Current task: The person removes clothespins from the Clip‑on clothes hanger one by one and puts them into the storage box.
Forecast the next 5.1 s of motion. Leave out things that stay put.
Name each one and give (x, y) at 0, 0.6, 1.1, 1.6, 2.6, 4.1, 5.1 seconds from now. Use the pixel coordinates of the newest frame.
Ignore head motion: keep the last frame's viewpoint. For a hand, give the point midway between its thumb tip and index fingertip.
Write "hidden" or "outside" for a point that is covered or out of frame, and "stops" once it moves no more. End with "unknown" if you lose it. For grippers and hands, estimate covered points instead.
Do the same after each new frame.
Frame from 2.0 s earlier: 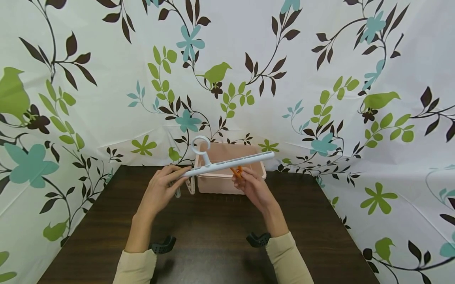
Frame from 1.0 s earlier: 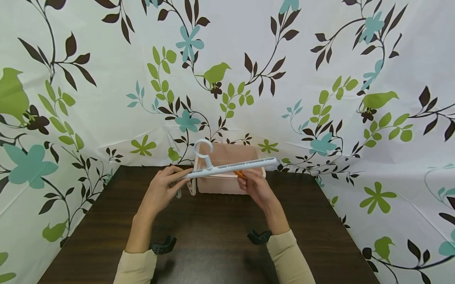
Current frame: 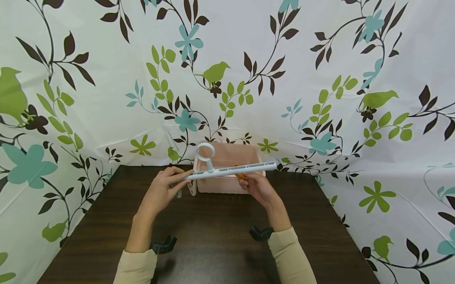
orange clothespin: (241, 176) (241, 176) (241, 176) (240, 172) (236, 157) (232, 158) (225, 171)
right hand: (238, 173) (237, 172) (237, 171) (238, 171) (236, 162) (229, 159) (240, 155)

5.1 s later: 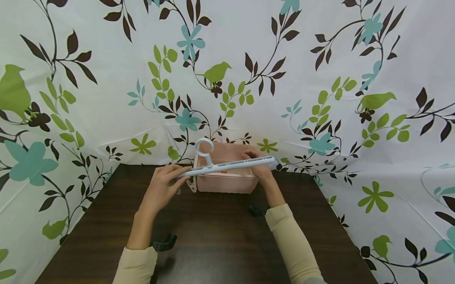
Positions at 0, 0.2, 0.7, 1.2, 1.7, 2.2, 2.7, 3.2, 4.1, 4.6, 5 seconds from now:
light blue clip-on hanger: (211, 168) (210, 168) (215, 171) (219, 173) (227, 175) (232, 179) (243, 173) (248, 171) (248, 174) (250, 178) (249, 181)
teal clothespin: hidden hidden hidden hidden hidden hidden (184, 156) (190, 156) (188, 163) (188, 166) (185, 169)
pale pink clothespin: (192, 185) (191, 185) (193, 186) (198, 188) (204, 184) (208, 188) (221, 180) (224, 177) (224, 180) (227, 184) (224, 186)
left hand: (186, 176) (185, 175) (189, 177) (193, 177) (202, 175) (205, 176) (194, 161) (187, 152) (196, 165) (195, 170) (192, 172)
right hand: (240, 154) (248, 151) (261, 152) (246, 169) (245, 182) (245, 187) (258, 183) (262, 181) (261, 183) (264, 187) (263, 191)

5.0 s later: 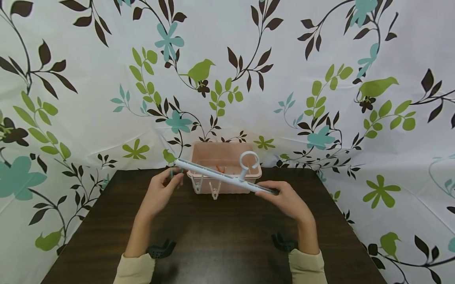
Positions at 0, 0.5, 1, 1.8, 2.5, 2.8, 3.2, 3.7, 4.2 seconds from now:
light blue clip-on hanger: (240, 182) (238, 185) (237, 186) (236, 187) (237, 187) (238, 186) (238, 186) (245, 177) (248, 176)
teal clothespin: (172, 174) (170, 172) (170, 172) (171, 171) (176, 171) (180, 170) (180, 170) (181, 167) hidden
grayish white clothespin: (197, 184) (195, 186) (194, 187) (193, 186) (195, 187) (197, 188) (199, 188) (206, 174) (209, 173)
pale pink clothespin: (215, 189) (213, 193) (211, 195) (211, 195) (213, 195) (214, 196) (216, 196) (222, 184) (225, 183)
left hand: (179, 176) (178, 175) (176, 177) (173, 175) (174, 176) (176, 173) (176, 170) (179, 168) (201, 158)
right hand: (255, 192) (253, 197) (251, 199) (250, 199) (251, 199) (252, 200) (253, 203) (257, 193) (261, 191)

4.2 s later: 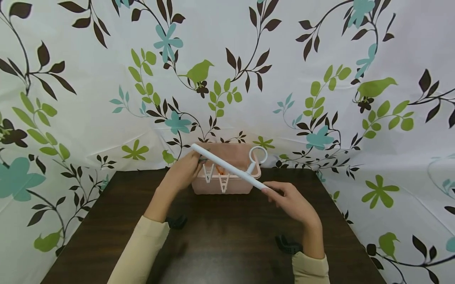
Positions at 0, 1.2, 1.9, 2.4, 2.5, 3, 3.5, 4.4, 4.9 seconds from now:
grayish white clothespin: (208, 174) (208, 174) (207, 173) (208, 172) (208, 172) (205, 174) (203, 173) (200, 179) (199, 180)
left hand: (200, 159) (210, 155) (204, 164) (198, 162) (199, 162) (205, 174) (206, 177) (203, 181) (202, 181)

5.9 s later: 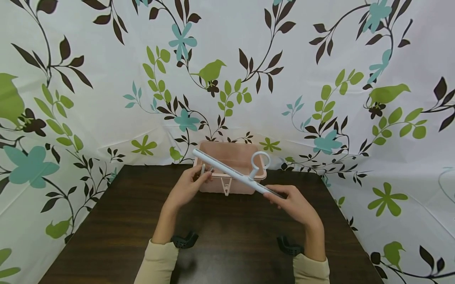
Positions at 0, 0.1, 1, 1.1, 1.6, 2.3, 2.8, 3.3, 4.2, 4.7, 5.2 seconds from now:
light blue clip-on hanger: (250, 181) (250, 181) (250, 177) (248, 176) (246, 173) (249, 174) (251, 175) (253, 173) stops
grayish white clothespin: (203, 170) (203, 170) (206, 166) (206, 165) (205, 162) (207, 161) (208, 162) (205, 156) hidden hidden hidden
pale pink clothespin: (226, 186) (227, 186) (227, 180) (226, 179) (224, 175) (226, 176) (226, 179) (230, 174) stops
left hand: (209, 175) (209, 175) (209, 170) (208, 169) (207, 165) (207, 163) (208, 162) (203, 154) (220, 153) (221, 159) (223, 160)
right hand: (263, 193) (263, 193) (262, 189) (261, 188) (257, 186) (260, 186) (261, 187) (264, 185) stops

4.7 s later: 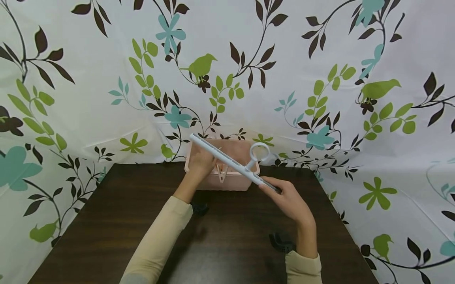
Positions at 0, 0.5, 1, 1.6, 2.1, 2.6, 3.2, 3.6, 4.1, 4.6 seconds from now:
left hand: (213, 157) (215, 158) (215, 161) (212, 160) (210, 152) (210, 156) (215, 170) (220, 176) stops

